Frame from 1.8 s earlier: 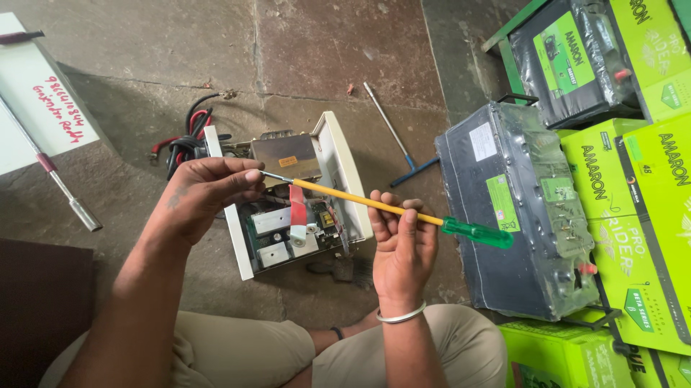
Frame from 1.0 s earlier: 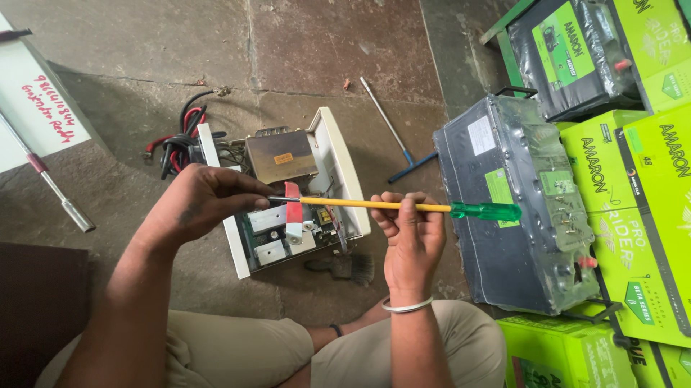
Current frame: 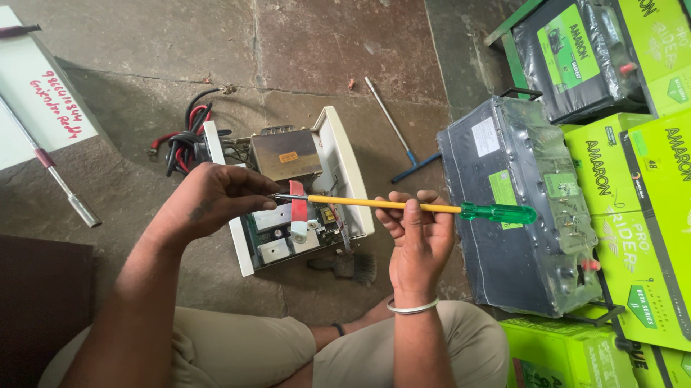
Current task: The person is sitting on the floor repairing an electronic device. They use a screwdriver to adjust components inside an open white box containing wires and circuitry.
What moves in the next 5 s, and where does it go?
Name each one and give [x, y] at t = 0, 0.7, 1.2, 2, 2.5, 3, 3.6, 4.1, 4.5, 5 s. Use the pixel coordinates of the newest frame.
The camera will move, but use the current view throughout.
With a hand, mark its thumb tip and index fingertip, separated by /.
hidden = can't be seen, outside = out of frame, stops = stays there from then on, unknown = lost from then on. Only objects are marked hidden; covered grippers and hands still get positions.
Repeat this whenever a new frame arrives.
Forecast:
screwdriver with green handle and yellow shaft: [406, 206] [413, 206] [485, 224] [487, 212] [477, 208] [471, 214] [470, 217] [473, 215] [467, 213] [462, 213]
left hand: [269, 205]/[274, 191] [246, 191]/[250, 182] [247, 198]/[256, 195] [267, 190]/[264, 191] [269, 191]/[266, 191] [264, 199]/[263, 198] [265, 199]/[259, 200] [264, 198]/[259, 198] [262, 194]/[260, 191] [263, 183]/[262, 182]
right hand: [412, 204]/[418, 194] [420, 202]/[426, 194] [478, 216]/[484, 209] [477, 205]/[481, 200] [464, 203]/[467, 197] [458, 207]/[461, 200] [457, 214]/[460, 206] [462, 209]/[464, 202] [455, 207]/[458, 200] [450, 209]/[453, 202]

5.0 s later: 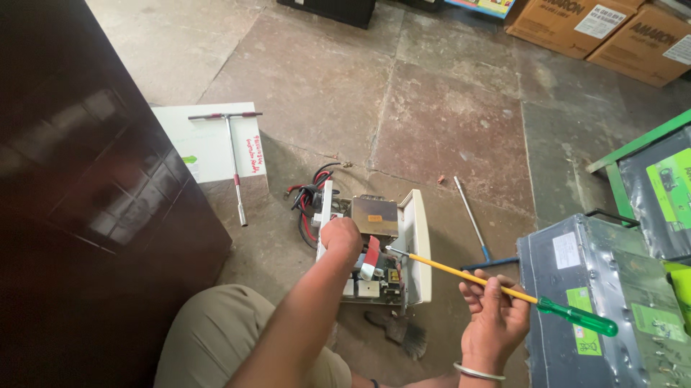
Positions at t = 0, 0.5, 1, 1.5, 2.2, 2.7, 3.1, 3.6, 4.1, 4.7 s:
screwdriver with green handle and yellow shaft: [505, 290] [523, 301] [537, 306] [540, 300] [526, 294] [513, 283] [512, 282] [512, 291] [493, 280] [512, 292]
left hand: [348, 235]/[348, 234] [335, 230]/[332, 229] [331, 237]/[325, 235] [329, 236]/[328, 234] [341, 233]/[339, 230] [347, 231]/[344, 231] [342, 234]/[339, 233] [349, 234]/[346, 231] [349, 242]/[348, 237] [347, 236]/[343, 240]
right hand: [493, 283]/[499, 279] [516, 290]/[518, 288] [533, 295]/[532, 291] [538, 287]/[534, 287] [533, 290]/[538, 291] [531, 286]/[534, 288] [529, 285]/[532, 287] [516, 284]/[521, 284] [500, 276]/[505, 273] [510, 282]/[514, 282]

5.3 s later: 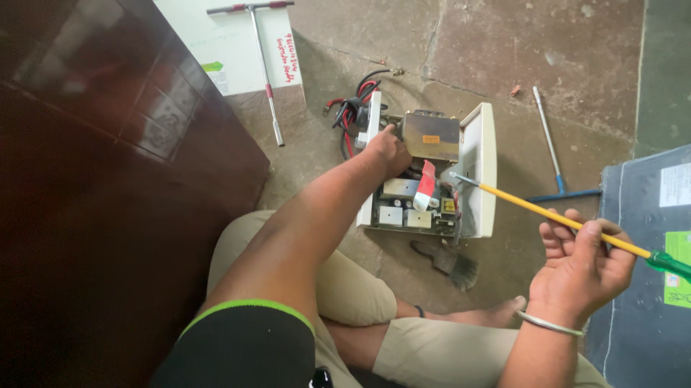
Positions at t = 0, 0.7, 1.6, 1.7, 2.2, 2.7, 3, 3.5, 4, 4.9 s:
screwdriver with green handle and yellow shaft: [579, 226] [570, 227] [590, 239] [596, 243] [595, 246] [598, 247] [601, 246] [599, 245] [585, 239] [423, 254]
left hand: [398, 164]/[394, 167] [402, 166]/[400, 167] [402, 170]/[397, 172] [403, 170]/[397, 173] [403, 172]/[397, 175] [404, 172]/[398, 175] [404, 172]/[398, 176] [404, 172]/[398, 175] [400, 166]/[397, 171] [363, 141]/[370, 141]
right hand: [595, 223]/[599, 222] [579, 222]/[583, 221] [585, 229]/[591, 228] [586, 229]/[592, 228] [581, 232]/[588, 231] [581, 231]/[587, 229] [582, 230]/[587, 229] [580, 228]/[587, 227] [566, 224]/[576, 223] [420, 266]/[420, 255]

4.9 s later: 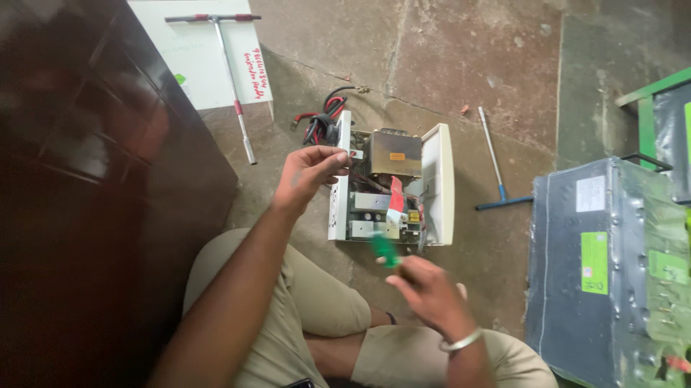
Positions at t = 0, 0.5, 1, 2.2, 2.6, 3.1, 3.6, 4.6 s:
screwdriver with green handle and yellow shaft: [397, 265] [373, 278] [358, 260] stops
left hand: [339, 156]/[344, 155] [354, 172]/[358, 185] [356, 174]/[355, 190] [326, 156]/[329, 155] [327, 154]/[329, 152] [339, 156]/[337, 152] [367, 171]/[360, 157] [341, 147]/[339, 143]
right hand: [396, 278]/[395, 266] [365, 279]/[364, 271] [368, 190]/[372, 179] [365, 182]/[363, 180] [367, 185]/[364, 184] [367, 179]/[367, 184] [360, 187]/[362, 187] [363, 187]/[363, 185]

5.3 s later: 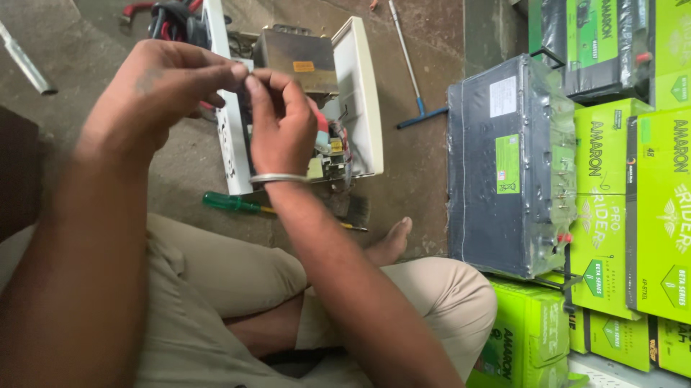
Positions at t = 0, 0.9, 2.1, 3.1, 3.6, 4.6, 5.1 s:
screwdriver with green handle and yellow shaft: [270, 210] [270, 210] [270, 210] [278, 219] [325, 220] [305, 168] [309, 174]
left hand: [235, 70]/[236, 74] [226, 57]/[239, 71] [202, 49]/[200, 48] [211, 64]/[203, 64] [181, 62]/[173, 60] [200, 53]/[194, 47] [199, 55]/[194, 50]
right hand: [249, 80]/[251, 78] [253, 77]/[250, 59] [252, 106]/[244, 105] [278, 235]/[281, 223] [328, 235]/[327, 226] [290, 172]/[295, 163] [294, 177]/[296, 168]

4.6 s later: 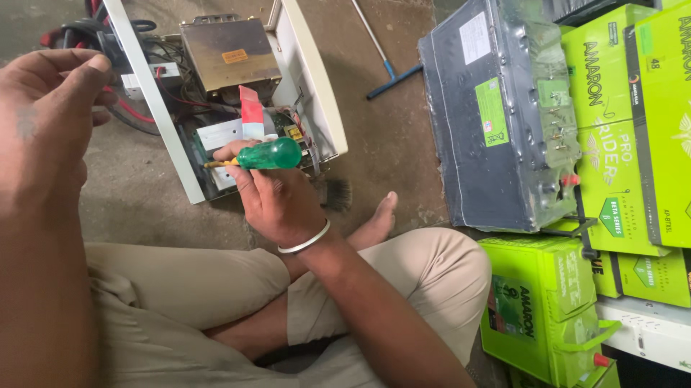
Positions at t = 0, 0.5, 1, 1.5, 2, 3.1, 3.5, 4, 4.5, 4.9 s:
screwdriver with green handle and yellow shaft: [248, 160] [249, 166] [236, 171] [241, 170] [240, 173] [247, 183] [267, 194] [297, 187] [259, 135] [258, 125]
left hand: [100, 62]/[98, 58] [100, 64]/[99, 61] [100, 64]/[101, 62] [99, 64]/[99, 61] [101, 64]/[100, 58] [101, 63]/[98, 59] [108, 68]/[107, 67] [134, 79]/[138, 89] [138, 78]/[137, 86] [138, 72]/[136, 75]
right hand: [230, 167]/[232, 157] [232, 171]/[231, 162] [226, 174]/[223, 163] [228, 174]/[224, 164] [228, 176]/[227, 167] [231, 181]/[230, 171] [248, 184]/[239, 168] [271, 183]/[268, 170] [251, 152]/[247, 139] [253, 148]/[250, 135]

